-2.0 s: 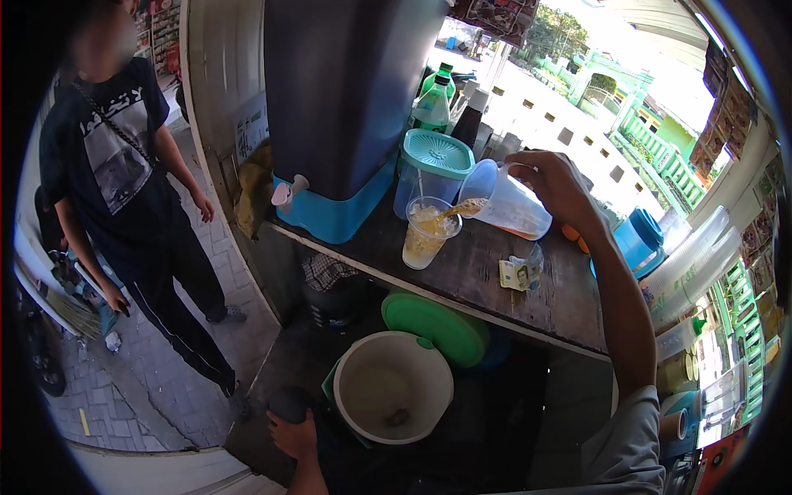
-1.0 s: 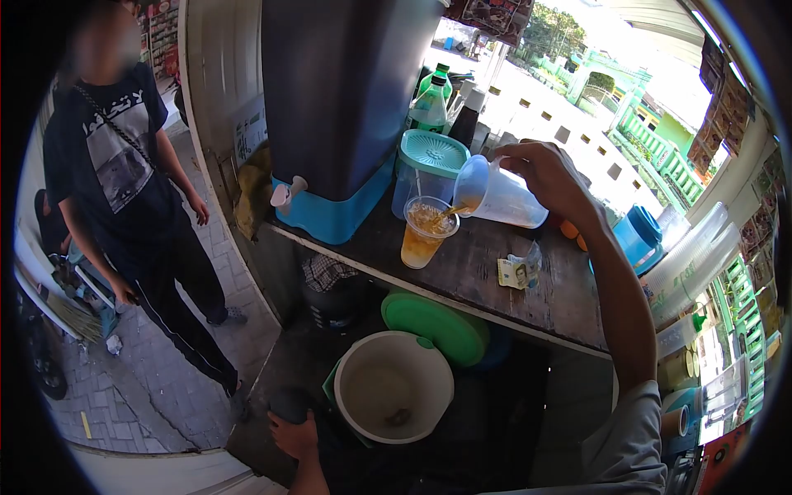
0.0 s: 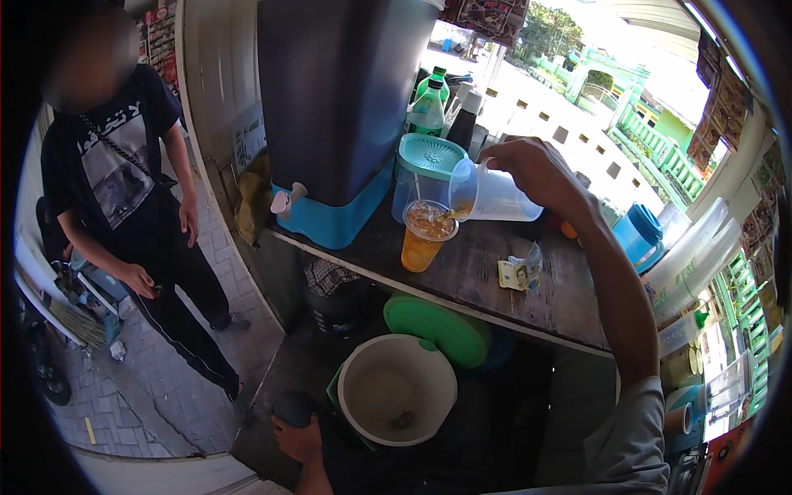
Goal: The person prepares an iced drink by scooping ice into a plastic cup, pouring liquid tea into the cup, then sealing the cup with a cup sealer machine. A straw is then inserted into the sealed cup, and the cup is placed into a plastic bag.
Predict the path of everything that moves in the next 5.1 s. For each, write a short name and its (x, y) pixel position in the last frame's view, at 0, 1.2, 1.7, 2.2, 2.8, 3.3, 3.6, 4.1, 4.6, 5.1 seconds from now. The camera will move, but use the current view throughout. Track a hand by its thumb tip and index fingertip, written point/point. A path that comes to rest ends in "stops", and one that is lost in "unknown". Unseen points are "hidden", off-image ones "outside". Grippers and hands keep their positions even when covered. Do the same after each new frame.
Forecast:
translucent measuring jug: (494, 194) (494, 218) (488, 216) stops
round green bucket lid: (441, 327) (441, 327) (441, 327) (451, 331) (505, 351) (415, 364) (404, 358) (398, 353) stops
left hand: (311, 419)/(271, 419) (313, 419)/(272, 419) (319, 420)/(286, 408) (384, 435)/(374, 433) (402, 411)/(394, 411) (383, 402)/(382, 404) (377, 393)/(379, 397) (366, 393)/(354, 397) (420, 397)/(416, 401) (359, 367)/(356, 368)
right hand: (492, 162)/(485, 158) (533, 215)/(529, 218) (522, 322)/(527, 315) (461, 338)/(477, 316) (554, 346)/(552, 345) (456, 395)/(452, 402) (439, 396)/(429, 402) (486, 402)/(473, 404) (675, 494)/(670, 494) outside

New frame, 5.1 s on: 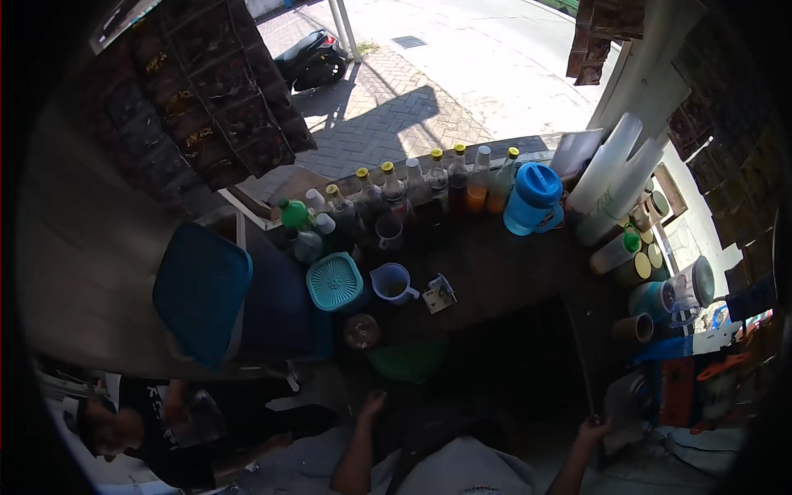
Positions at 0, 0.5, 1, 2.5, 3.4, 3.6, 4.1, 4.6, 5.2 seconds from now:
plastic cup of iced tea: (361, 332) (361, 332) (367, 325) (656, 389) (636, 396) stops
grey sliding tray of the cup sealer: (626, 411) (626, 411) (626, 411) (626, 411) (626, 411) (626, 411) (626, 411) (626, 411) (627, 385)
left hand: (386, 392)/(386, 391) (348, 340)/(356, 339) (342, 321)/(351, 325) (681, 357)/(667, 373) (724, 323)/(720, 318) (730, 343)/(733, 334) (729, 335)/(733, 319) (696, 355)/(695, 350) (682, 362)/(687, 355)
right hand: (613, 416)/(606, 416) (434, 331)/(429, 335) (373, 334)/(371, 303) (679, 409)/(666, 401) (654, 424)/(662, 426) (655, 421)/(669, 415) (651, 419)/(664, 414) (583, 438)/(586, 433) (616, 424)/(614, 418)

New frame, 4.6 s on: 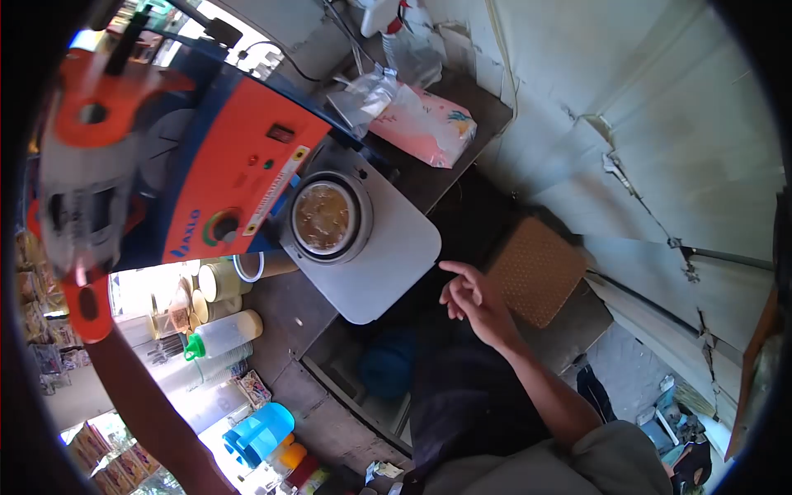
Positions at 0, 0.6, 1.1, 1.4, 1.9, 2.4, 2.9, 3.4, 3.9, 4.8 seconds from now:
grey sliding tray of the cup sealer: (368, 245) (340, 220) (306, 181) (302, 178) (310, 181) stops
black-handled lever of the cup sealer: hidden hidden hidden hidden hidden hidden hidden outside (474, 150) hidden
left hand: (188, 149)/(193, 150) (223, 156)/(211, 152) (194, 187)/(174, 179) (181, 205)/(156, 191) (159, 231)/(129, 205) unknown
right hand: (453, 281)/(445, 263) (393, 237)/(383, 254) (337, 185)/(338, 211) (333, 180)/(333, 211) (159, 308)/(150, 273) unknown

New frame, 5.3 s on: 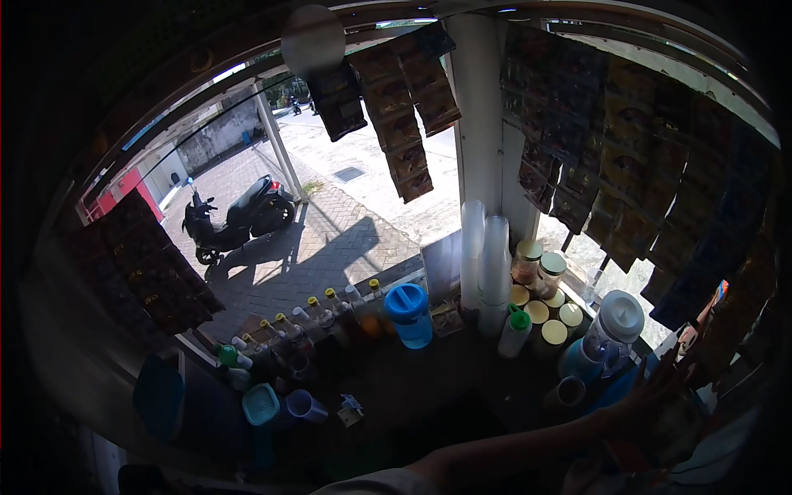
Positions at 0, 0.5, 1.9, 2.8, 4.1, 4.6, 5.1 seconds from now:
plastic cup of iced tea: hidden (603, 451) (454, 400) (281, 446) stops
folded banknotes: (350, 410) (350, 410) (350, 410) (350, 410) hidden (366, 439) hidden
left hand: (666, 420)/(685, 363) (588, 426)/(587, 409) (471, 412)/(446, 387) (299, 443)/(272, 444) unknown
right hand: (603, 455)/(598, 451) outside/(547, 493) outside (507, 441)/(495, 446) unknown

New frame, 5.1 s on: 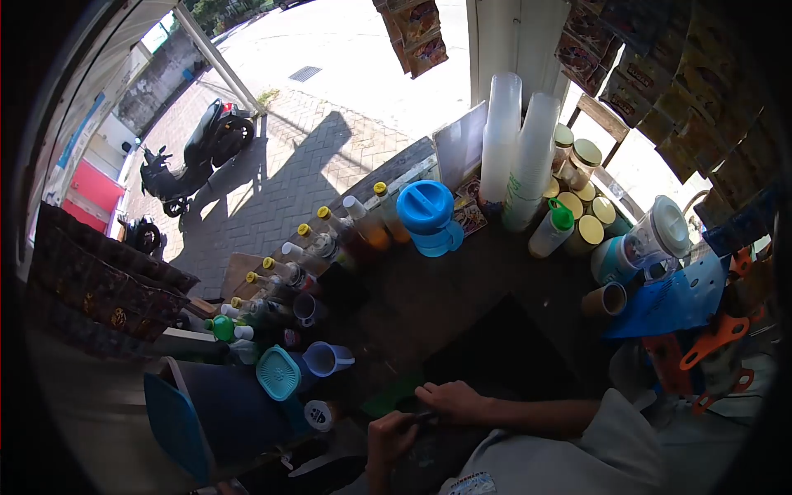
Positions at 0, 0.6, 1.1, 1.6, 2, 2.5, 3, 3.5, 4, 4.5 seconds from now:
left hand: (415, 424)/(414, 414) (447, 387)/(444, 378) unknown
right hand: (436, 415)/(429, 398) (605, 140)/(600, 137) unknown

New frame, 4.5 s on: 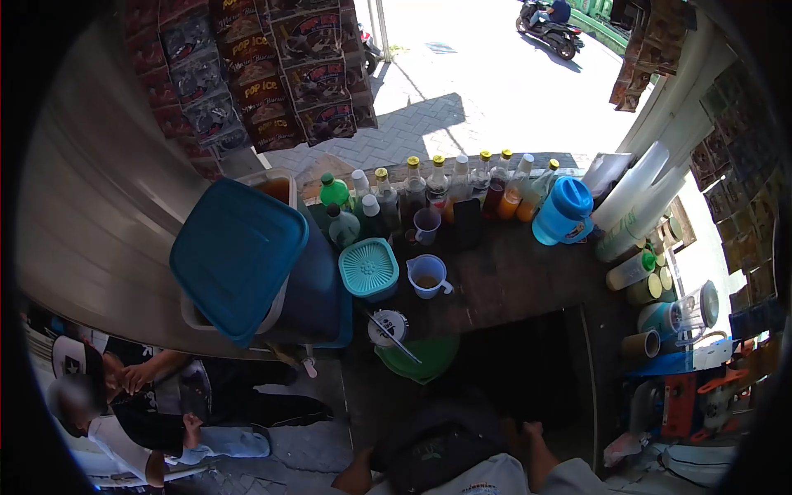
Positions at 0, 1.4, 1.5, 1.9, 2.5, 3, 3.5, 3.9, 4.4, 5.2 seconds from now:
clear plastic bag: hidden (663, 438) (663, 438) (639, 413) (563, 339) (526, 361) (533, 330) (503, 347) (504, 350) (508, 342)
left hand: (388, 452)/(387, 442) (531, 376)/(524, 375) (530, 374)/(524, 373) (511, 380)/(502, 377) (545, 361)/(536, 334) (483, 387)/(480, 380) (508, 353)/(500, 352) (504, 348)/(506, 350) (448, 339)/(467, 341) (483, 346)/(469, 342)
right hand: (521, 420)/(524, 424) (638, 446)/(647, 451) (643, 438)/(654, 441) (642, 438)/(645, 441) (543, 371)/(545, 353) (562, 348)/(546, 328) (551, 310)/(557, 295) (510, 356)/(514, 347) (535, 328)/(523, 334) (524, 329)/(524, 312)

